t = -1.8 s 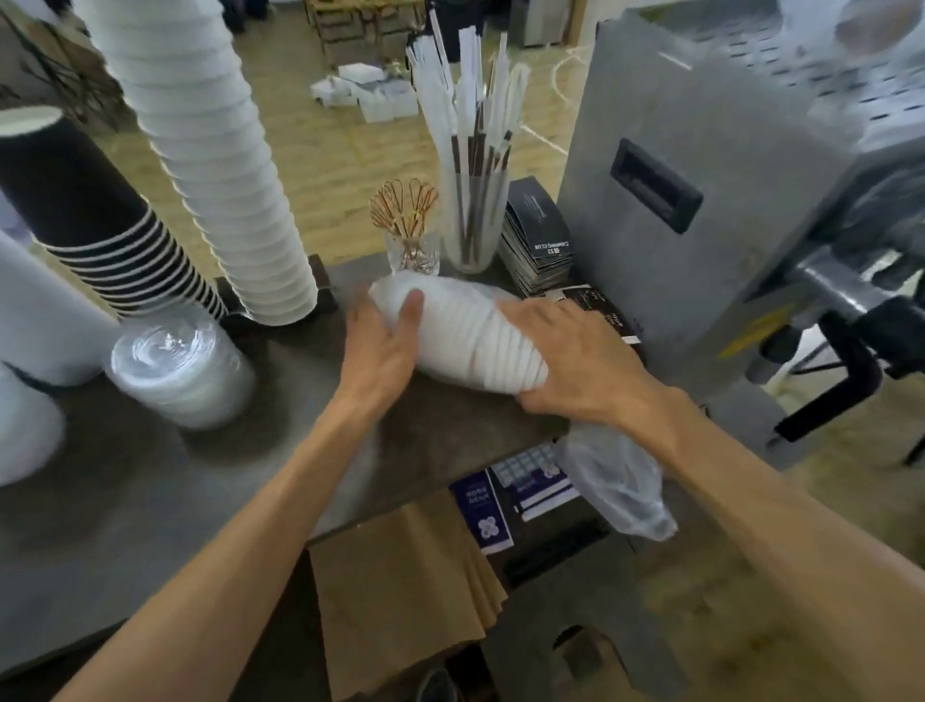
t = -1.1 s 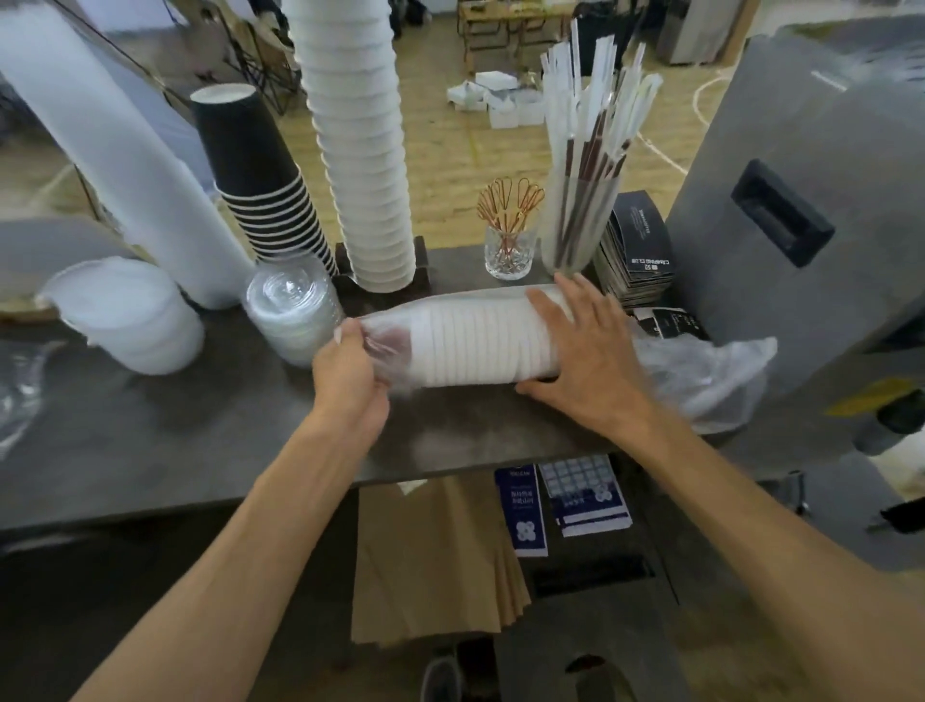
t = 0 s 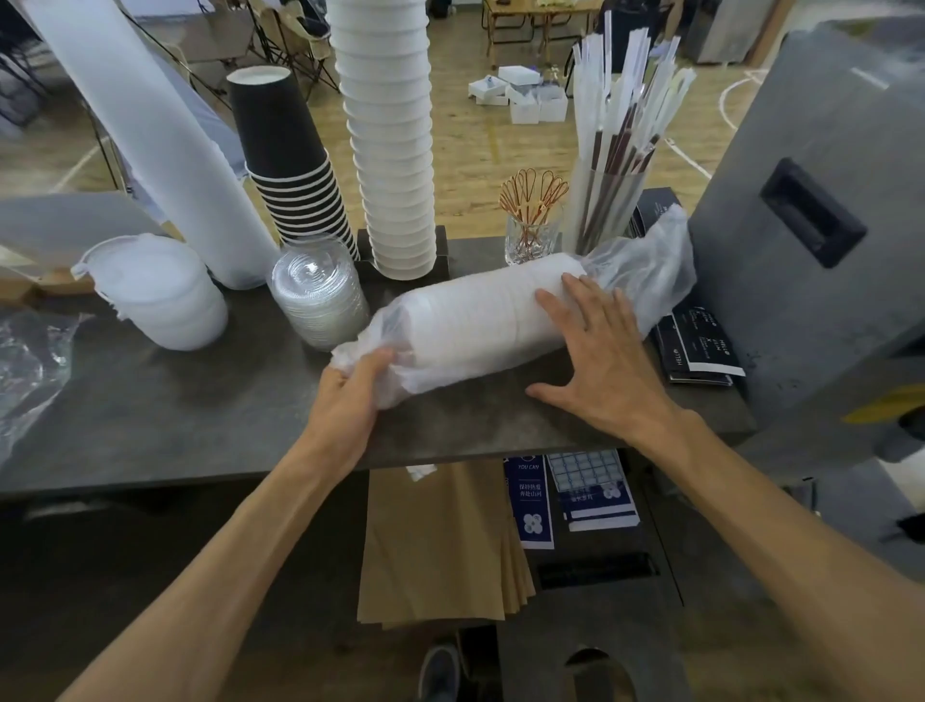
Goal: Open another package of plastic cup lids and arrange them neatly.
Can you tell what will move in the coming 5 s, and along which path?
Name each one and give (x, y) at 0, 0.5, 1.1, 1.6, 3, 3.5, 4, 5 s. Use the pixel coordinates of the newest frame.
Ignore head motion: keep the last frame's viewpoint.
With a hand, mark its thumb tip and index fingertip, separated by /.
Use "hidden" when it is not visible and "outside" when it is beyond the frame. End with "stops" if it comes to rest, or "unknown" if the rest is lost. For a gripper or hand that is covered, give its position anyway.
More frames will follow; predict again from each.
stack of white plastic cup lids: (488, 314) (454, 295) (476, 345) (492, 360) (486, 368) (493, 352) (503, 360) (519, 352)
thin translucent plastic sleeve: (513, 308) (479, 286) (493, 338) (471, 358) (483, 372) (477, 359) (472, 371) (475, 379)
left hand: (395, 350)/(410, 349) (375, 322)/(396, 310) (371, 377)/(377, 396) (353, 367)/(359, 347) (373, 399)/(369, 376) (383, 349)/(410, 359) (380, 370)/(383, 362) (435, 380)/(411, 391)
right hand: (526, 388)/(543, 290) (522, 377)/(549, 279) (500, 383)/(512, 284) (619, 299)/(596, 302) (565, 333)/(552, 336) (560, 353)/(556, 325) (559, 383)/(576, 313) (560, 366)/(594, 287)

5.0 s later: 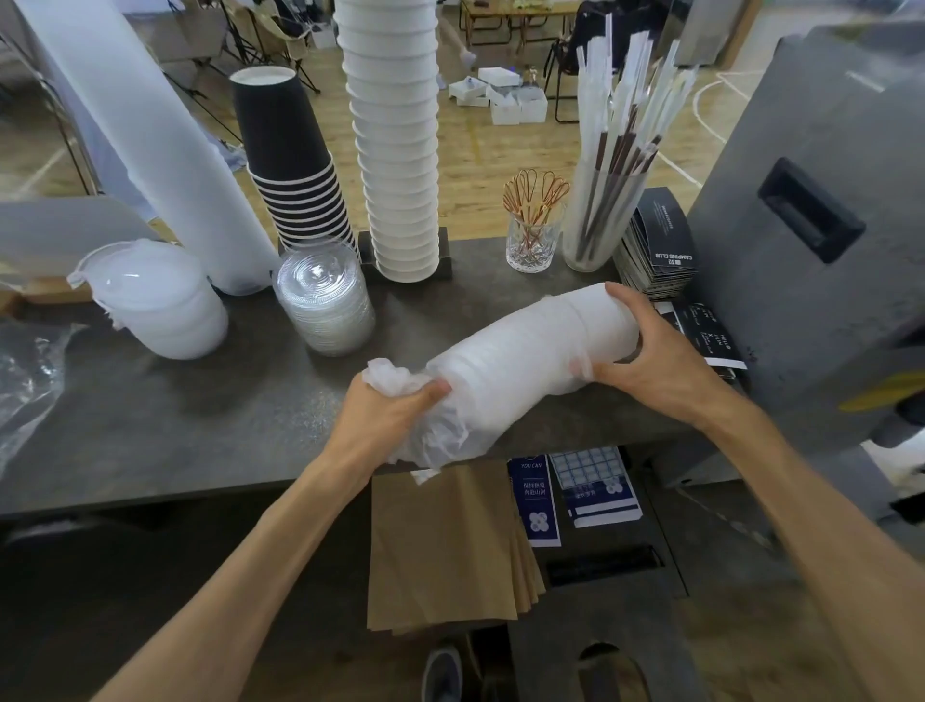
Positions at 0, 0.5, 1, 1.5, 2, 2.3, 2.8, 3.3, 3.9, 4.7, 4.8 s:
stack of white plastic cup lids: (532, 352) (518, 348) (499, 357) (523, 339) (516, 339) (510, 343) (458, 338) (482, 352) (521, 322) (486, 226) (486, 230)
thin translucent plastic sleeve: (484, 379) (454, 375) (442, 391) (443, 388) (404, 414) (284, 450) (103, 549) (138, 562) stops
left hand: (449, 382)/(425, 393) (394, 356)/(396, 360) (419, 365)/(408, 384) (436, 365)/(402, 393) (365, 418)/(358, 422) (235, 459)/(228, 497) (147, 601)/(105, 593) (329, 477)/(339, 430) (472, 395)/(449, 308) (511, 293)/(455, 244) (501, 301)/(445, 246)
right hand: (574, 364)/(602, 286) (528, 388)/(560, 288) (507, 392)/(544, 295) (506, 382)/(545, 297) (480, 378)/(519, 286) (430, 398)/(445, 318) (405, 391)/(441, 315) (424, 372)/(457, 313) (546, 290)/(557, 279) (449, 246)/(535, 145) (454, 229)/(546, 135)

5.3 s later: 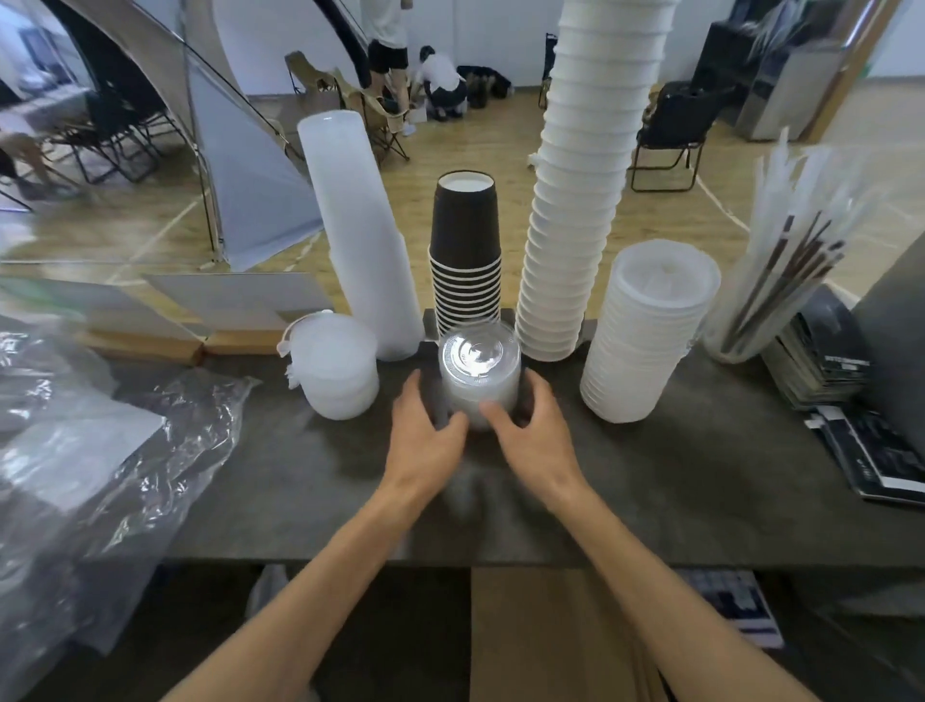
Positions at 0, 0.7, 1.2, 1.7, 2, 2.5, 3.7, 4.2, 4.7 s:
short stack of frosted lids with tabs: (332, 363) (332, 363) (347, 381) (366, 383) (370, 378) (366, 384) stops
left hand: (465, 417)/(424, 369) (307, 398)/(292, 383) (352, 425)/(314, 366) (380, 421)/(330, 339) (384, 414)/(333, 335) (375, 409)/(340, 337) (374, 414)/(347, 344) stops
right hand: (479, 401)/(517, 366) (331, 391)/(384, 332) (314, 368)/(347, 321) (360, 354)/(377, 333) (363, 338)/(388, 323) (337, 375)/(371, 342) (349, 403)/(374, 349) (372, 415)/(351, 335) (347, 405)/(370, 334)

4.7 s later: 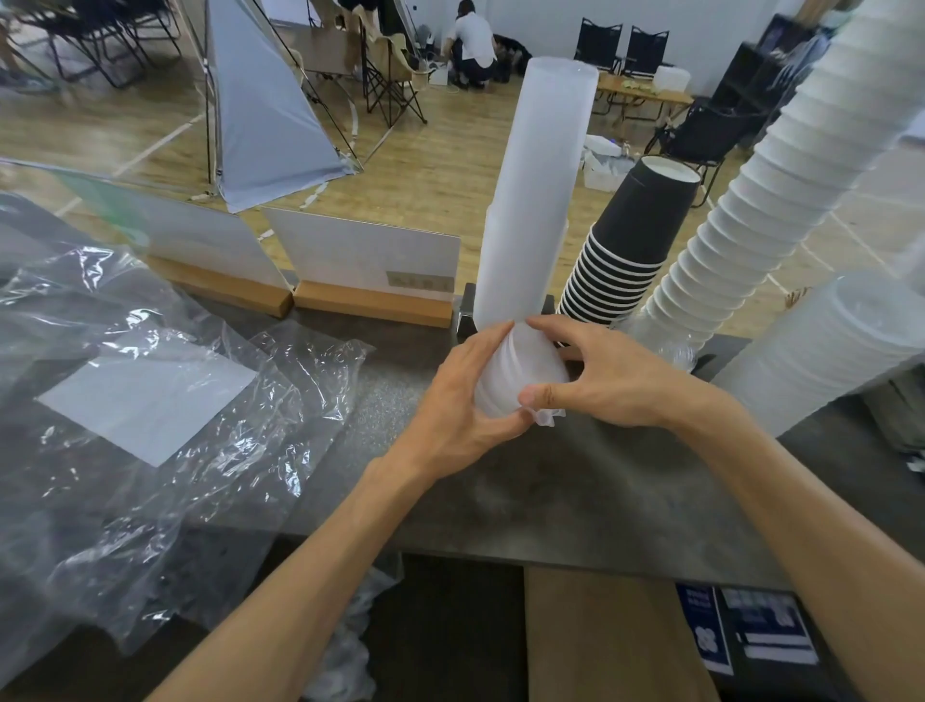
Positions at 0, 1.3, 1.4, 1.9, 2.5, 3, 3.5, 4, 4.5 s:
short stack of frosted lids with tabs: (517, 375) (530, 362) (526, 357) (530, 360) (516, 374) (514, 380) (503, 381) (531, 418) (521, 425)
left hand: (542, 407)/(514, 327) (570, 400)/(528, 287) (566, 396)/(527, 289) (571, 379)/(544, 297) (539, 436)/(486, 341) (543, 426)/(487, 358) (535, 431)/(477, 351) (541, 446)/(499, 363) (530, 465)/(487, 374)
right hand: (514, 393)/(523, 317) (550, 289)/(516, 313) (562, 290)/(517, 315) (562, 353)/(548, 281) (502, 352)/(544, 312) (489, 357)/(547, 332) (472, 399)/(534, 329) (543, 409)/(544, 384) (524, 433)/(535, 391)

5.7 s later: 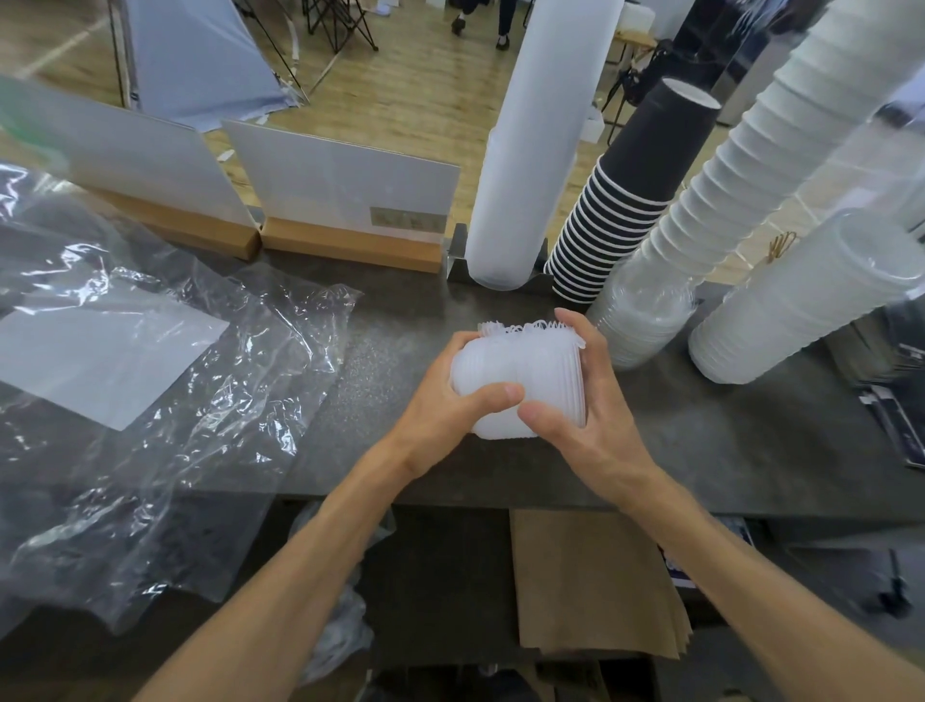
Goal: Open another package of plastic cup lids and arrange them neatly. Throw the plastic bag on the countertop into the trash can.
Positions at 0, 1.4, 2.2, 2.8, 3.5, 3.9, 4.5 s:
short stack of frosted lids with tabs: (520, 381) (562, 399) (477, 287) (473, 292) stops
left hand: (521, 390)/(501, 347) (561, 447)/(520, 324) (506, 344)/(437, 275) (488, 365)/(415, 295) outside outside outside
right hand: (517, 402)/(558, 311) (556, 411)/(569, 355) (516, 267)/(528, 242) (510, 301)/(532, 274) outside/(750, 684) outside outside

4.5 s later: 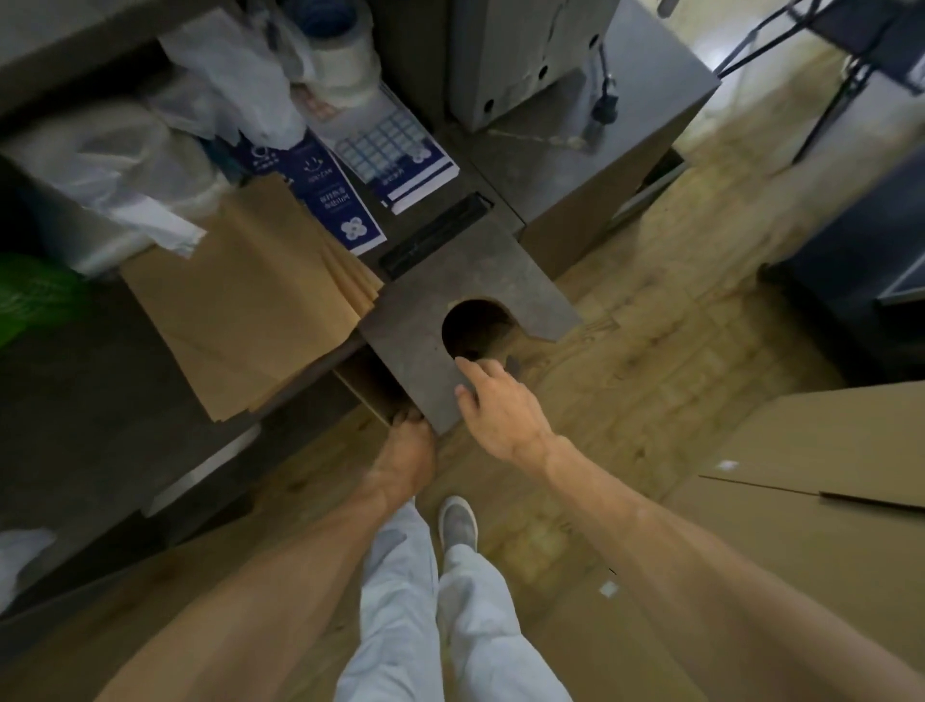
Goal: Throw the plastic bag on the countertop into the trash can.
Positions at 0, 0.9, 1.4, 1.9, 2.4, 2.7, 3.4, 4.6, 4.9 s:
thin translucent plastic sleeve: (20, 562) (20, 562) (20, 562) (20, 562) (20, 562) (20, 562) (20, 562) (20, 562) outside
clear plastic bag with label: hidden hidden hidden hidden hidden outside (527, 388) (479, 408) (479, 408)
open cardboard trash box: (441, 369) (504, 391) (488, 395) stops
left hand: (435, 447)/(436, 435) (479, 474)/(476, 451) outside outside outside (60, 583)/(126, 514) (497, 441)/(514, 397) (102, 515)/(113, 485) outside
right hand: (458, 385)/(460, 357) (490, 444)/(493, 420) outside outside outside (9, 378)/(48, 379) (583, 423)/(568, 418) (142, 484)/(126, 463) outside

